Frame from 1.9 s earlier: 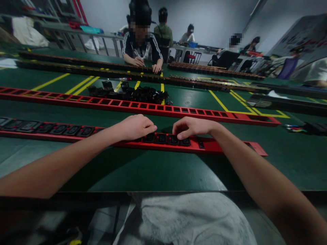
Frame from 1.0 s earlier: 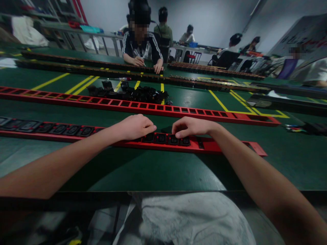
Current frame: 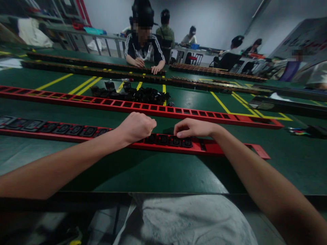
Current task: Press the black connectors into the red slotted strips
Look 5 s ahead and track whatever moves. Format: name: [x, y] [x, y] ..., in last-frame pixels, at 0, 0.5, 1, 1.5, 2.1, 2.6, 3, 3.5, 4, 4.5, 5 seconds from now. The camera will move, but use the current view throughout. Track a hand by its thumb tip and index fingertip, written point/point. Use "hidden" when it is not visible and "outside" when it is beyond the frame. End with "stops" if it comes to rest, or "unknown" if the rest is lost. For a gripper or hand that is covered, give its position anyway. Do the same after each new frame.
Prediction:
left hand: [154, 123]/[147, 130] [152, 120]/[146, 128] [147, 122]/[144, 128] [148, 123]/[145, 129] [160, 130]/[151, 135] [157, 141]/[151, 146] [156, 141]/[147, 146] [156, 138]/[147, 145] [160, 143]/[151, 144] [157, 139]/[151, 145] [170, 144]/[164, 138]
right hand: [176, 137]/[177, 139] [176, 137]/[177, 139] [174, 126]/[187, 121] [176, 118]/[187, 129] [169, 129]/[173, 135] [169, 132]/[173, 140] [170, 134]/[177, 142] [164, 131]/[174, 137] [155, 149]/[145, 136] [169, 124]/[170, 126] [172, 132]/[173, 135]

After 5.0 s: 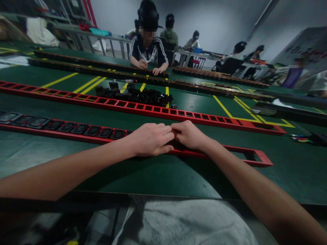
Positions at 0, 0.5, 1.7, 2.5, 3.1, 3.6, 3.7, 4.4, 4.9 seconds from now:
left hand: [172, 146]/[166, 140] [170, 146]/[166, 141] [170, 143]/[165, 138] [169, 137]/[153, 142] [164, 135]/[152, 143] [162, 137]/[152, 143] [161, 137]/[153, 143] [163, 134]/[153, 141] [163, 134]/[152, 141]
right hand: [175, 134]/[175, 138] [172, 135]/[172, 140] [176, 144]/[178, 142] [176, 143]/[177, 143] [174, 142]/[176, 143] [172, 140]/[177, 143] [172, 140]/[177, 143] [167, 137]/[179, 141] [166, 137]/[179, 141]

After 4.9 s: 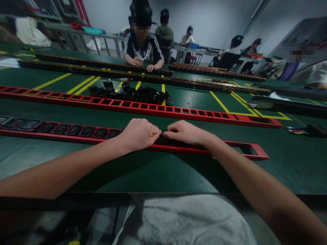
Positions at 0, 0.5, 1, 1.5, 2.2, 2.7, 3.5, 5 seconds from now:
red slotted strip filled with black connectors: [129, 139] [126, 138] [111, 137] [131, 136] stops
left hand: [159, 132]/[149, 139] [160, 131]/[153, 132] [135, 145]/[130, 134] [158, 145]/[152, 135] [159, 145]/[153, 133] [159, 140]/[156, 132] [158, 138]/[152, 131] [158, 139]/[155, 132]
right hand: [162, 134]/[176, 138] [162, 135]/[175, 138] [162, 134]/[174, 139] [170, 133]/[180, 135] stops

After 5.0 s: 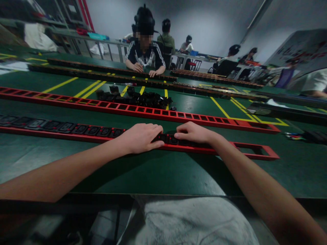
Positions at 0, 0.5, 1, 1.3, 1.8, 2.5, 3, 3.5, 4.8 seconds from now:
right hand: [174, 136]/[184, 139] [173, 137]/[183, 139] [173, 136]/[183, 139] [173, 137]/[183, 139] [174, 128]/[177, 127] stops

